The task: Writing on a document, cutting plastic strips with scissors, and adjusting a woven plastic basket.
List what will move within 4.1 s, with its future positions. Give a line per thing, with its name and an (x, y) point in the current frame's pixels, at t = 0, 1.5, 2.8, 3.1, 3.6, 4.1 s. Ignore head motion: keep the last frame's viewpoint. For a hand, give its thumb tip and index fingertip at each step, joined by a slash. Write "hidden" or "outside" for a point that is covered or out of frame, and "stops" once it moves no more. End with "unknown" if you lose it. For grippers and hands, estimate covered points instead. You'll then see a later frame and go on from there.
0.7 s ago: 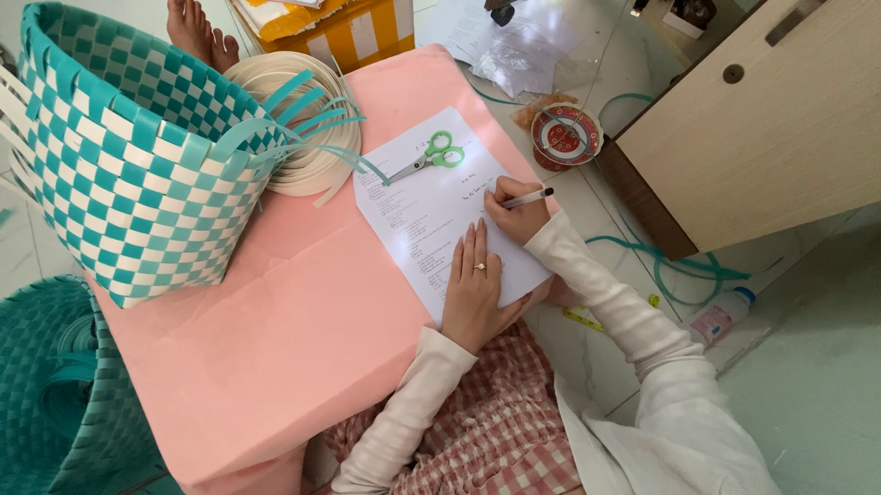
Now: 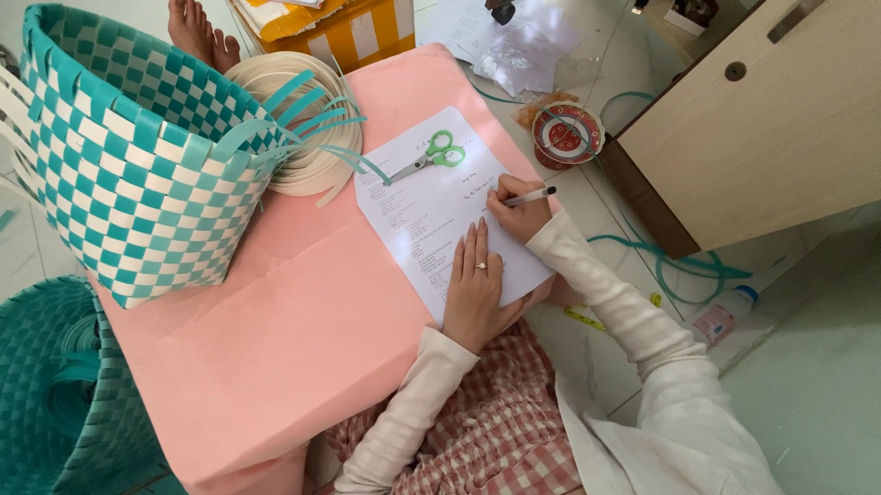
pen with black tip: (529, 197) (532, 191) (505, 259) (509, 253) (419, 286) (423, 347)
white printed paper sheet: (447, 213) (447, 213) (443, 238) (448, 226) stops
left hand: (531, 293)/(494, 260) (528, 294)/(493, 258) (390, 303)/(369, 290) (385, 301)/(377, 295) (378, 329)/(380, 324) (338, 335)/(367, 347)
right hand: (491, 191)/(507, 208) (500, 187)/(510, 202) (458, 257)/(451, 204) (457, 233)/(439, 243) (384, 274)/(354, 272) (375, 336)/(333, 310)

